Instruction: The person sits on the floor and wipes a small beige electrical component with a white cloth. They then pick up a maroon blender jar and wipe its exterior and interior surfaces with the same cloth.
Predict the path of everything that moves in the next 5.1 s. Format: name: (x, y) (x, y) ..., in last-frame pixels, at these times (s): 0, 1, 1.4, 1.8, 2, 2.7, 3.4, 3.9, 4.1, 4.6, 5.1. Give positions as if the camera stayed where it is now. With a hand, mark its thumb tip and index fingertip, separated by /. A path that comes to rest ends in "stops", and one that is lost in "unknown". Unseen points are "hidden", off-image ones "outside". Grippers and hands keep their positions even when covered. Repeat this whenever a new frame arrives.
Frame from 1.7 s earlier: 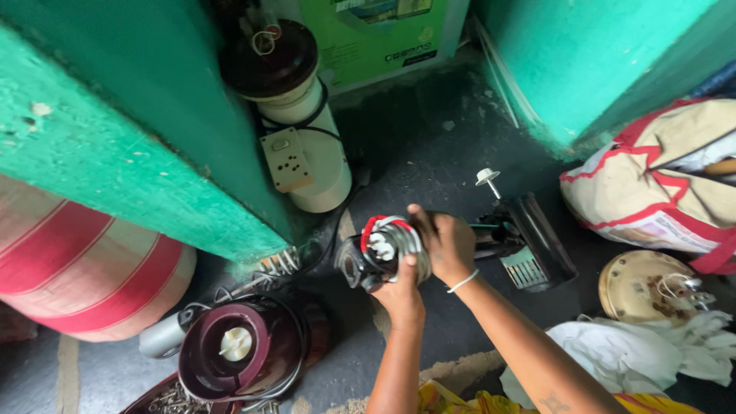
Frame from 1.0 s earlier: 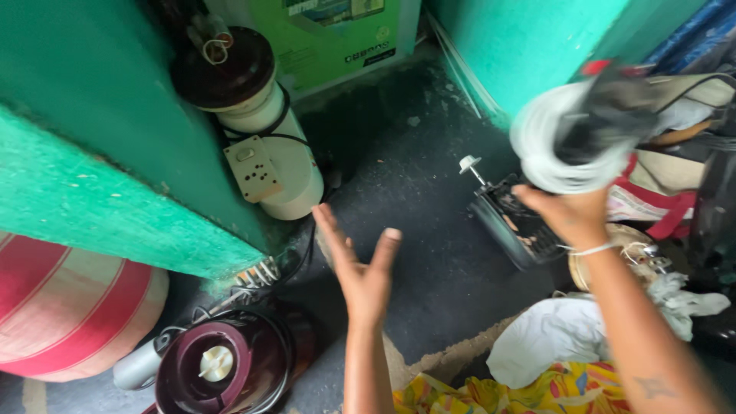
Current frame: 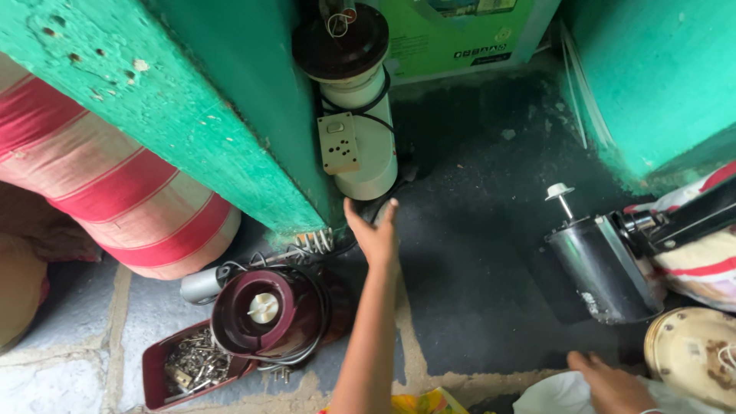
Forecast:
beige switch and socket box: (339, 143) (489, 262) (516, 284) (521, 290) (523, 280) (524, 313) (543, 304) (549, 287) (496, 301) (516, 306) (528, 310)
white cloth: (569, 397) (553, 301) (523, 292) (528, 281) (528, 292) (552, 301) (536, 313) (546, 319) (540, 300) (514, 314) (513, 316)
left hand: (396, 203)/(348, 200) (469, 298)/(438, 250) (515, 322)/(482, 272) (520, 328)/(488, 275) (524, 324)/(493, 276) (501, 328)/(497, 272) (518, 329)/(501, 287) (518, 302)/(473, 269) (465, 279)/(473, 265) (492, 302)/(489, 265) (495, 306)/(493, 269)
right hand: (591, 382)/(570, 349) (585, 295)/(591, 285) (493, 331)/(506, 301) (517, 308)/(519, 283) (505, 329)/(501, 304) (519, 306)/(529, 281) (552, 282)/(546, 268) (531, 312)/(552, 279) (497, 327)/(517, 305) (513, 309)/(515, 280) (518, 300)/(517, 278)

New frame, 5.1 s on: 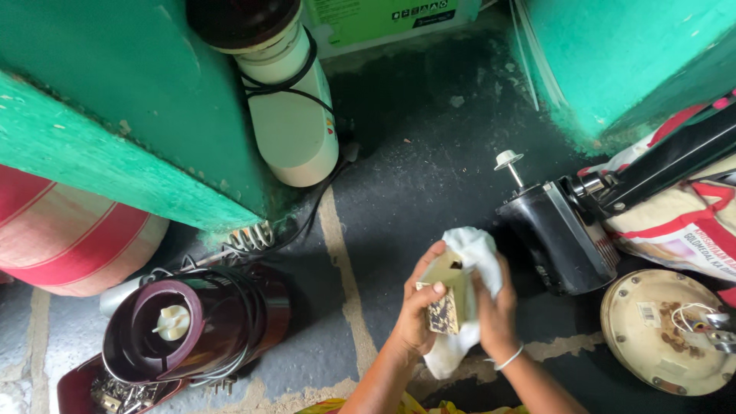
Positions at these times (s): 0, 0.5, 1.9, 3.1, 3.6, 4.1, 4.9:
beige switch and socket box: (446, 291) (456, 284) (465, 277) (413, 250) (423, 266) (445, 259) (472, 267)
white cloth: (469, 293) (483, 303) (492, 276) (490, 318) (465, 267) (485, 292) (478, 309)
left hand: (441, 286)/(445, 245) (444, 284)/(452, 243) (471, 300)/(465, 269) (386, 254)/(387, 238) (427, 266)/(425, 254) (413, 258)/(420, 243) (468, 283)/(445, 246)
right hand: (474, 276)/(473, 253) (499, 256)/(480, 250) (493, 259)/(492, 243) (476, 298)/(479, 279) (433, 313)/(445, 277) (502, 256)/(510, 235) (506, 272)/(501, 253)

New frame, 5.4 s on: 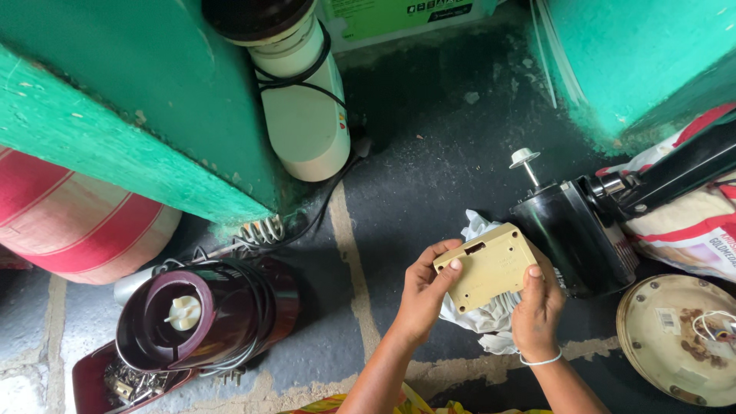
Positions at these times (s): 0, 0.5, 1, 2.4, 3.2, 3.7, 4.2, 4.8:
beige switch and socket box: (486, 267) (440, 254) (444, 252) (430, 262) (416, 250) (456, 291) (448, 274) (405, 246)
white cloth: (489, 314) (489, 314) (502, 261) (485, 289) (488, 287) (482, 269) (482, 285) (446, 273)
left hand: (459, 262)/(462, 246) (408, 238)/(427, 244) (435, 251)/(442, 250) (381, 248)/(434, 239) (378, 246)/(411, 231) (440, 263)/(474, 265) (451, 264)/(470, 274) (397, 241)/(425, 243)
right hand: (535, 271)/(518, 252) (481, 298)/(502, 231) (512, 265)/(526, 226) (481, 289)/(482, 250) (471, 299)/(491, 237) (473, 289)/(486, 245) (489, 291)/(493, 261) (443, 318)/(442, 292)

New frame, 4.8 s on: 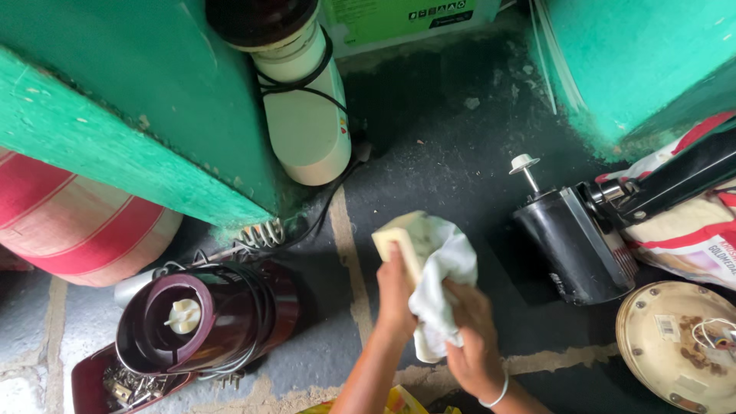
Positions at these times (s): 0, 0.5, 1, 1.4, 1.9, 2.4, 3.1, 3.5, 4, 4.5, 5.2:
beige switch and socket box: (404, 250) (442, 270) (481, 291) (421, 262) (451, 271) (446, 271) (479, 303) (485, 307) (483, 287) (433, 261) (482, 304)
white cloth: (443, 276) (430, 266) (495, 271) (520, 281) (478, 300) (521, 278) (493, 257) (510, 266) (468, 257) (445, 273) (490, 254)
left hand: (396, 244)/(424, 247) (423, 251)/(439, 252) (479, 284)/(491, 296) (381, 245)/(434, 239) (428, 259)/(451, 256) (422, 253)/(444, 249) (470, 275)/(469, 253) (458, 272)/(480, 278) (491, 289)/(453, 254) (414, 251)/(451, 252) (442, 261)/(484, 275)
right hand: (441, 322)/(440, 296) (430, 326)/(430, 290) (526, 267)/(521, 250) (532, 264)/(554, 240) (463, 295)/(469, 261) (559, 262)/(545, 240) (511, 277)/(507, 252) (548, 252)/(516, 249) (521, 273)/(490, 260) (443, 315)/(441, 281) (517, 250)/(513, 240)

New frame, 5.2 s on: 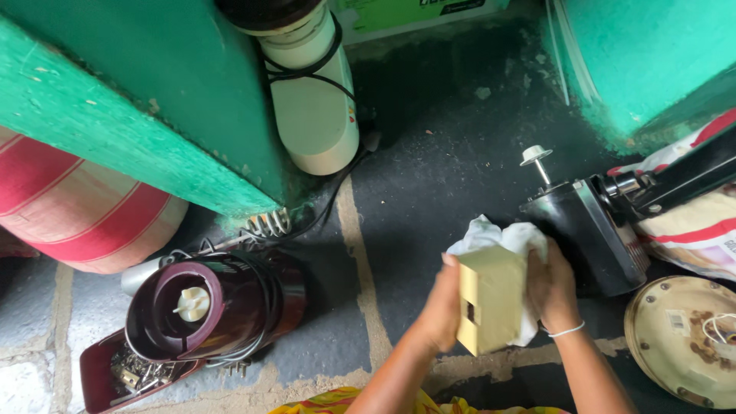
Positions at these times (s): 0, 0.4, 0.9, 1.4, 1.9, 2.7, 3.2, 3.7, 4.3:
beige switch and socket box: (491, 299) (465, 265) (492, 277) (502, 259) (488, 260) (482, 259) (474, 257) (462, 252) (461, 251)
white cloth: (506, 247) (518, 293) stops
left hand: (453, 255)/(494, 269) (461, 255)/(451, 230) (492, 297)/(477, 238) (510, 309)/(470, 239) (497, 315)/(451, 218) (491, 300)/(447, 221) (483, 304)/(448, 219) (480, 291)/(448, 219) (473, 294)/(474, 230)
right hand: (528, 245)/(523, 235) (468, 298)/(476, 248) (501, 304)/(486, 259) (524, 270)/(501, 255) (545, 261)/(488, 269) (508, 284)/(502, 244) (509, 289)/(507, 276) (509, 278)/(510, 269) (497, 283)/(498, 263)

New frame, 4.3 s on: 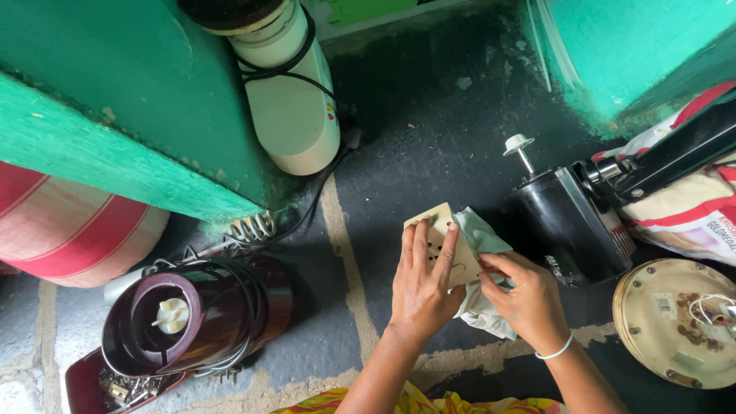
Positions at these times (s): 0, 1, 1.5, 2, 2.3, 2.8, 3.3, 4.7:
beige switch and socket box: (444, 246) (436, 244) (496, 247) (509, 247) (509, 249) (496, 251) (512, 248) (430, 257)
white cloth: (483, 282) (483, 282) (483, 282) (483, 282) (483, 282) (483, 282) (483, 282) (488, 260)
left hand: (459, 288)/(454, 225) (459, 282)/(418, 211) (490, 305)/(468, 230) (491, 283)/(475, 253) (493, 286)/(477, 250) (474, 274)/(471, 247) (490, 290)/(474, 252) (415, 237)/(429, 238)
right hand: (482, 276)/(482, 256) (493, 267)/(492, 249) (512, 262)/(504, 228) (516, 263)/(509, 226) (518, 263)/(510, 229) (494, 272)/(513, 216) (515, 266)/(514, 225) (512, 256)/(507, 231)

